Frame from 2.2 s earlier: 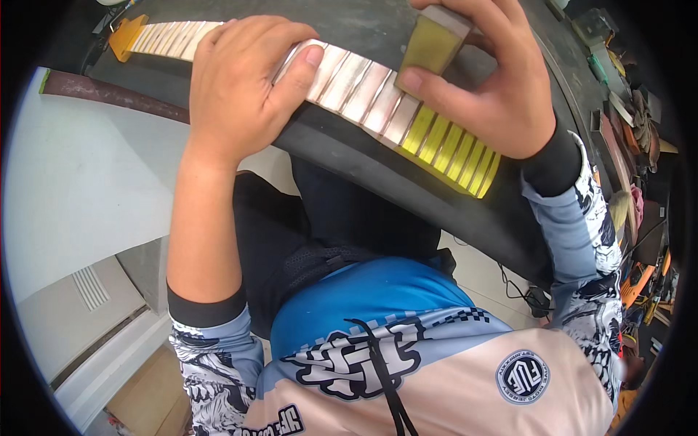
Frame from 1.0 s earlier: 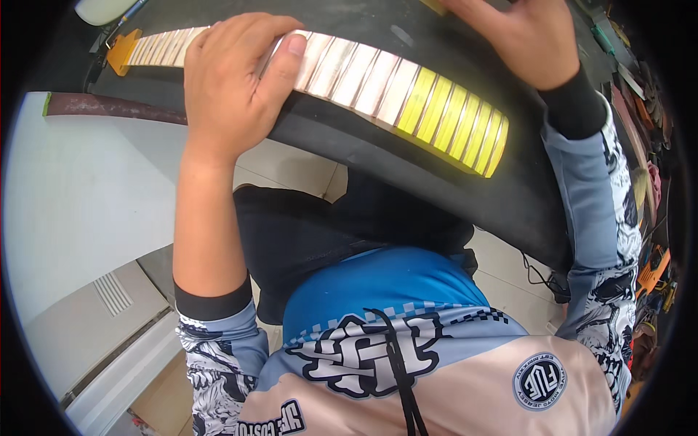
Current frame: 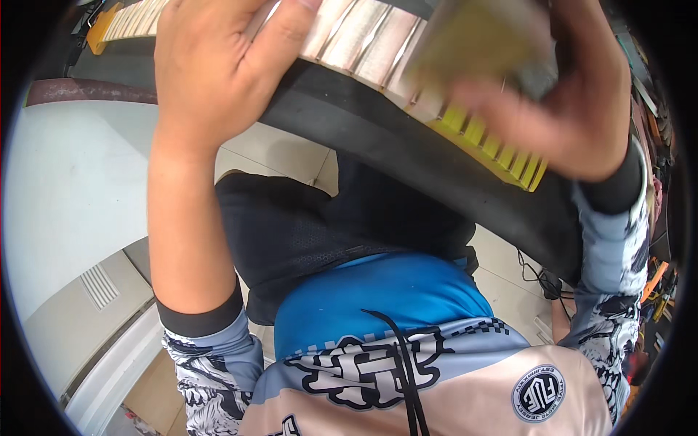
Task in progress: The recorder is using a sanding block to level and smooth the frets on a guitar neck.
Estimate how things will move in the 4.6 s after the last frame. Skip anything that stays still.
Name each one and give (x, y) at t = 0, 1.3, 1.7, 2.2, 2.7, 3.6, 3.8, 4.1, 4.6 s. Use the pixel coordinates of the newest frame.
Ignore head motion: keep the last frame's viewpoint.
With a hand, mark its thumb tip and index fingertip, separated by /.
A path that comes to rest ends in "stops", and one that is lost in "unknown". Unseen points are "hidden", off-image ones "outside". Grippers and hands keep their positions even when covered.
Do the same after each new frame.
sanding block: hidden hidden hidden (466, 6) (447, 8) (455, 21) (414, 119) (433, 102) (437, 60)
guitar neck with taped fretboard: (322, 33) (346, 31) (334, 30) (342, 31) (337, 22) (296, 30) (290, 34) (296, 35) (294, 43)
left hand: (313, 1)/outside (272, 15)/outside (291, 10)/outside outside outside (305, 10)/outside (303, 6)/outside (299, 6)/outside (287, 12)/(275, 3)

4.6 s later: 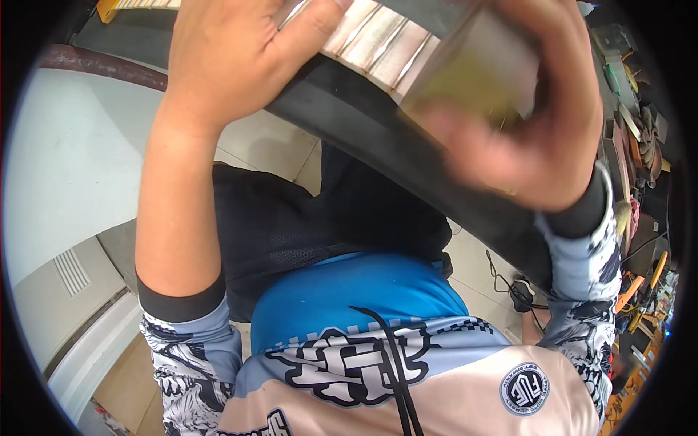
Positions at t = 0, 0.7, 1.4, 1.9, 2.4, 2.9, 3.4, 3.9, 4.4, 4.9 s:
sanding block: (474, 74) (447, 104) (536, 1) (525, 7) outside (544, 9) (551, 21) (536, 11) outside outside
guitar neck with taped fretboard: (349, 29) (348, 18) (339, 16) outside outside outside outside stops
left hand: (326, 1)/outside outside outside (379, 9)/outside (367, 0)/outside (265, 19)/outside (308, 1)/outside outside outside unknown
right hand: (428, 100)/outside (413, 125)/(424, 2) (520, 6)/outside (509, 3)/outside outside (524, 5)/outside (510, 35)/outside (492, 30)/outside (478, 21)/outside (486, 12)/outside

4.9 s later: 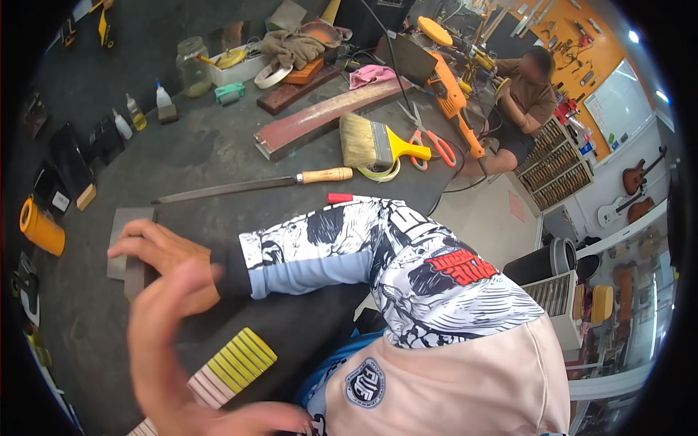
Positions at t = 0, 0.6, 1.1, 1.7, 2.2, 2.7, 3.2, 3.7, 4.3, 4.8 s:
sanding block: (137, 270) (143, 273) (141, 277) (142, 284) (145, 282) (163, 261) (164, 272) (163, 265) (158, 279) (161, 280)
guitar neck with taped fretboard: (185, 401) (185, 401) (185, 401) (185, 401) (185, 401) (162, 396) outside (176, 434) (181, 434) (193, 431)
left hand: (307, 405)/(168, 262) (403, 325)/(258, 125) (376, 367)/(239, 137) (171, 411)/(131, 385) (167, 398)/(159, 399) (168, 381)/(159, 383) (170, 400)/(167, 404) (167, 399)/(164, 404) (162, 399)/(159, 402) (162, 396)/(158, 397)
right hand: (156, 313)/(117, 257) (161, 313)/(118, 242) (155, 316)/(118, 251) (159, 322)/(117, 259) (162, 321)/(121, 257) (171, 285)/(134, 229) (166, 288)/(129, 228) (162, 277)/(130, 223) (154, 300)/(125, 239) (161, 301)/(131, 247)

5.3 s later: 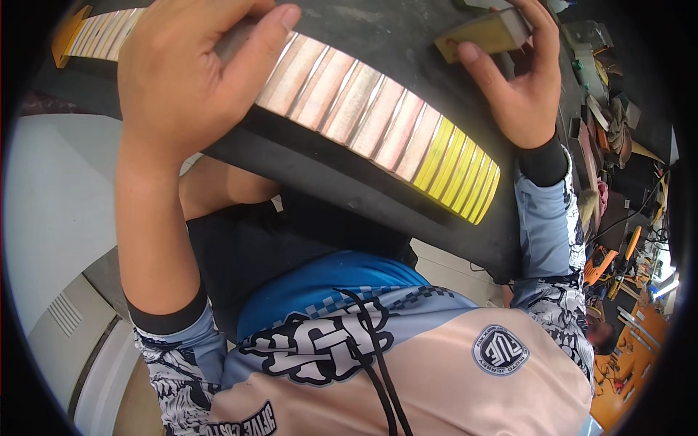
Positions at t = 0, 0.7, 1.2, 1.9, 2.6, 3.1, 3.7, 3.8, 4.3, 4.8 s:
sanding block: (482, 36) (453, 79) (450, 86) (490, 51) (453, 104) (444, 128) (450, 122) (464, 79) (459, 78) (466, 80)
guitar neck with taped fretboard: (278, 72) (278, 70) (285, 71) (275, 76) (265, 77) (269, 77) (265, 78) (264, 81) (267, 79) (271, 75)
left hand: (278, 11)/(266, 10) (277, 15)/(265, 12) (284, 15)/(268, 13) (276, 18)/(259, 17) (278, 24)/(255, 28) (280, 24)/(257, 27) (280, 20)/(258, 25) (278, 21)/(255, 26) (284, 21)/(260, 26) (286, 22)/(264, 25)
right hand: (462, 49)/outside (394, 124)/outside (395, 137)/(428, 21) (453, 85)/outside (430, 157)/(465, 21) (425, 178)/(457, 25) (411, 183)/(466, 39) (415, 146)/(467, 14) (409, 172)/(459, 36) (412, 156)/(465, 27)

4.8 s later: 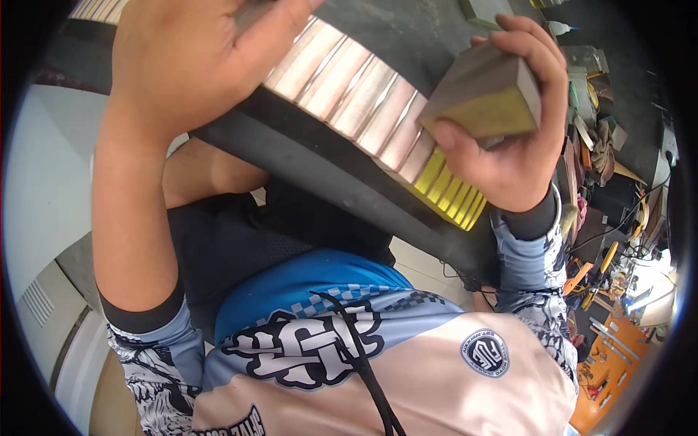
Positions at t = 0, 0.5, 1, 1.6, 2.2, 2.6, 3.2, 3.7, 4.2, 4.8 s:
sanding block: (482, 93) (523, 63) (505, 67) (466, 157) (462, 153) (488, 102) (473, 125) (448, 167) (508, 75) (485, 100)
left hand: (310, 6)/(285, 5) outside outside outside outside outside outside outside outside outside
right hand: (416, 160)/(491, 43) (476, 115)/(502, 41) (478, 72)/(537, 23) (406, 201)/(473, 91) (416, 171)/(456, 101) (427, 141)/(476, 77) (428, 130)/(474, 72) (420, 112)/(482, 37) (473, 109)/(518, 32) (417, 168)/(464, 70)

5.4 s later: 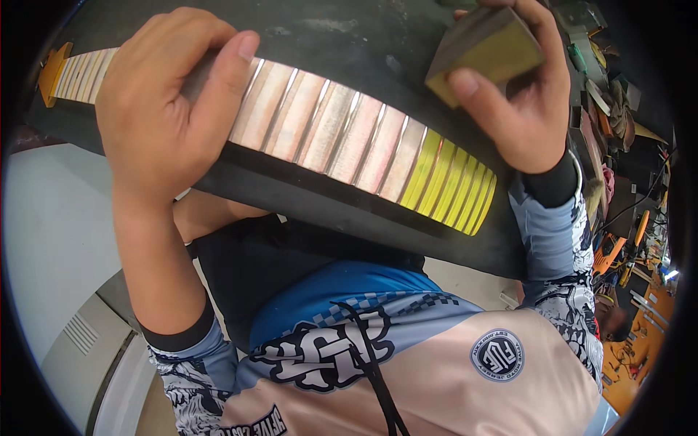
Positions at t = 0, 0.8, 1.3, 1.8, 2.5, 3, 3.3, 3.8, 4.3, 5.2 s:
sanding block: (485, 52) (527, 42) (472, 91) (471, 123) (478, 124) (476, 122) (467, 143) (458, 163) (462, 155) (466, 112)
guitar neck with taped fretboard: (253, 104) (265, 99) (296, 112) (312, 101) (343, 103) (349, 110) (352, 115) (345, 113) (348, 109) (340, 106)
left hand: (232, 43)/(224, 41) (249, 38)/(239, 36) (330, 89)/(292, 69) (344, 82)/(297, 73) (357, 77)/(307, 64) (354, 75)/(305, 62) (352, 72)/(306, 64) (336, 74)/(296, 65) (341, 67)/(303, 60) (332, 59)/(288, 53)
right hand: (429, 80)/outside (524, 80)/outside (439, 140)/(474, 38) (439, 157)/(456, 72) (436, 122)/(475, 63) (438, 153)/(481, 82) (430, 155)/(460, 79) (427, 169)/(458, 102) (433, 138)/(467, 75) (429, 166)/(499, 27)

